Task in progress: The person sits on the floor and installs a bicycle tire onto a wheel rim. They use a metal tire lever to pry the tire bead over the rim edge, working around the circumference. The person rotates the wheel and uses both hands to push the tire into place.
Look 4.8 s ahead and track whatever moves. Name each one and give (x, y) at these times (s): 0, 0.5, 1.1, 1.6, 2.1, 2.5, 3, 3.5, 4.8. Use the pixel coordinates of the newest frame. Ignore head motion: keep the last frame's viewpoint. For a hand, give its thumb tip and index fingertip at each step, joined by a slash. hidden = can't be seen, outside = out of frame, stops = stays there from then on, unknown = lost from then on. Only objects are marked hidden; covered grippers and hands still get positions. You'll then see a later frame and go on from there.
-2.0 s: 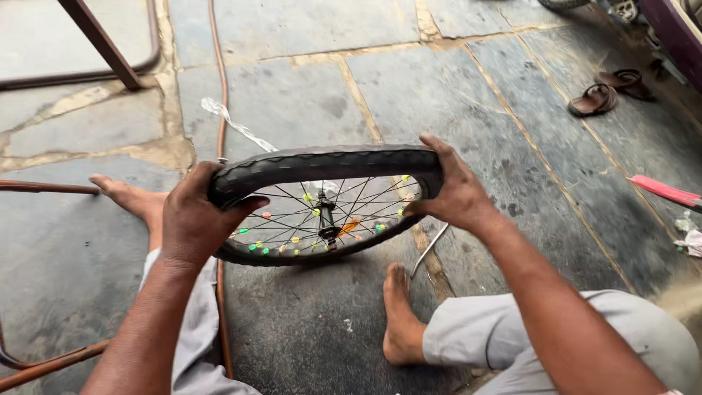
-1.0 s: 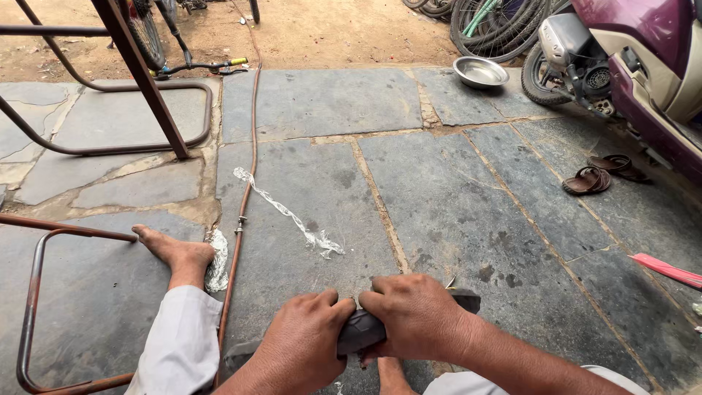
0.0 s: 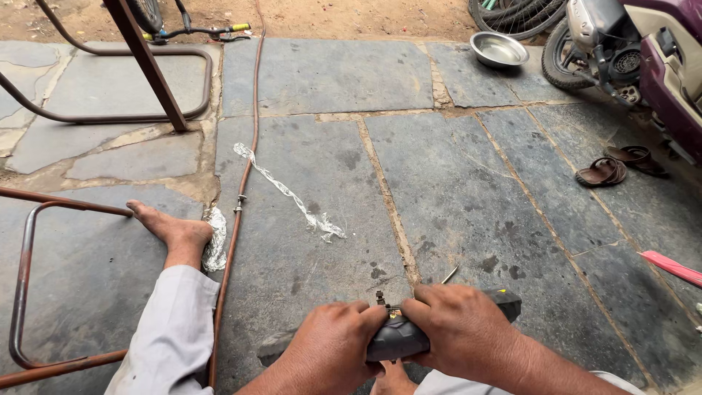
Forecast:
bicycle wheel with black tire and colorful spoke beads: (391, 332) (382, 252) (374, 248) (380, 242) (357, 244) (356, 252) (364, 265) (360, 263) (348, 257)
left hand: (375, 375)/(370, 334) (362, 239)/(342, 212) (351, 216)/(344, 198) (363, 216)/(353, 196) (338, 224)/(326, 193) (363, 215)/(349, 197) (360, 234)/(347, 208) (373, 237)/(334, 213) (282, 259)/(246, 206)
right hand: (411, 355)/(410, 312) (395, 233)/(404, 198) (384, 225)/(399, 196) (376, 215)/(384, 185) (394, 210)/(397, 186) (391, 219)/(397, 190) (408, 238)/(418, 205) (410, 237)/(423, 205) (418, 241)/(425, 213)

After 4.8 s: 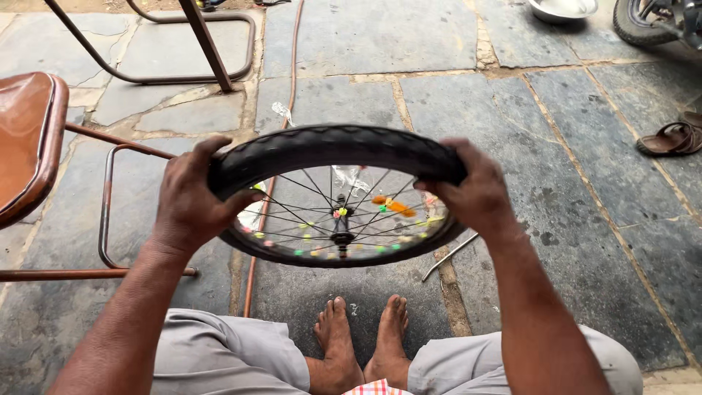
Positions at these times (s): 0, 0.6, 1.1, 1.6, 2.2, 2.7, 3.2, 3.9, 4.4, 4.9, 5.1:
bicycle wheel with black tire and colorful spoke beads: (340, 197) (352, 220) (345, 226) (383, 201) (363, 185) (351, 182) (307, 199) (315, 202) (328, 222) (362, 209) (344, 200)
left hand: (274, 193)/(240, 139) (345, 207)/(321, 175) (345, 215)/(320, 182) (312, 217)/(284, 142) (366, 166)/(347, 135) (367, 159)/(344, 134) (352, 192)/(322, 159) (317, 206)/(290, 175) unknown
right hand: (416, 189)/(429, 161) (394, 201)/(408, 164) (395, 216)/(412, 176) (411, 191)/(431, 156) (404, 169)/(424, 142) (384, 165)/(405, 135) (380, 200)/(395, 172) (390, 232)/(405, 202) (346, 249)/(357, 235) (386, 198)/(405, 174) (384, 187)/(399, 161)

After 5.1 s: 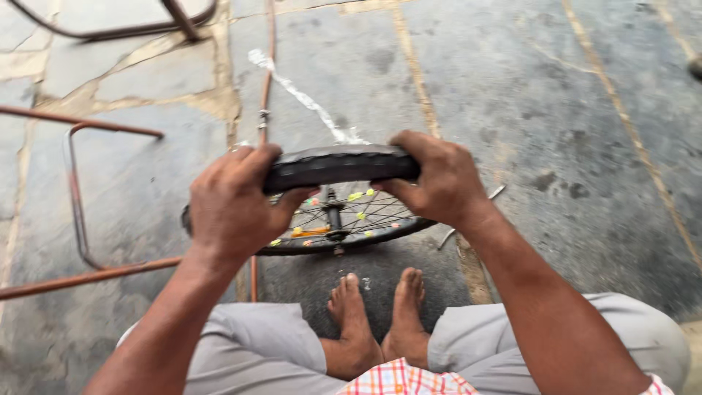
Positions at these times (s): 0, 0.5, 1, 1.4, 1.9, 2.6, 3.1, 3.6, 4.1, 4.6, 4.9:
bicycle wheel with black tire and colorful spoke beads: (327, 200) (285, 213) (298, 238) (278, 236) (329, 219) (338, 185) (336, 201) (346, 197) (366, 182) (371, 177) (364, 179)
left hand: (312, 196)/(277, 164) (316, 223)/(286, 175) (320, 214)/(281, 188) (260, 187)/(232, 113) (301, 255)/(281, 208) (293, 186)/(297, 195) (297, 198)/(299, 200) (299, 195)/(301, 197) (310, 188)/(311, 184) (316, 186)/(315, 183) (317, 185)/(320, 187)
right hand: (372, 181)/(389, 147) (373, 227)/(384, 193) (358, 228)/(375, 191) (328, 231)/(323, 211) (335, 242)/(332, 225) (338, 179)/(340, 171) (335, 180)/(346, 176) (352, 174)/(350, 180) (366, 164)/(365, 169) (370, 163)/(370, 175) (366, 156)/(365, 164)

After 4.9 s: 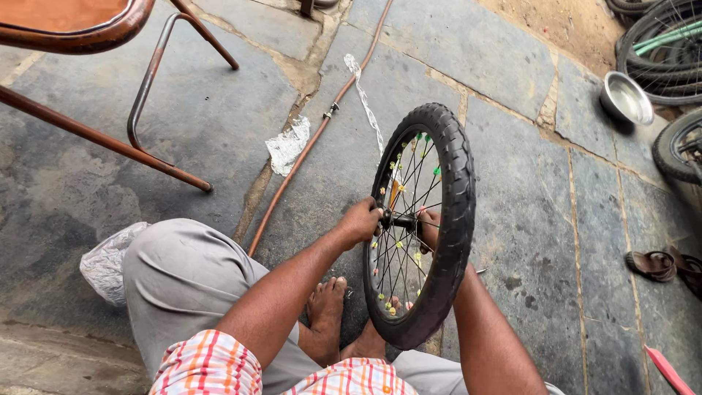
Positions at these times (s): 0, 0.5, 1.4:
bicycle wheel with black tire and colorful spoke beads: (418, 225) (448, 224) (341, 172)
left hand: (381, 209)/(380, 212) (377, 193)/(375, 191) (353, 114)/(356, 102)
right hand: (426, 208)/(420, 214) (473, 227)/(510, 193) (488, 222)/(503, 162)

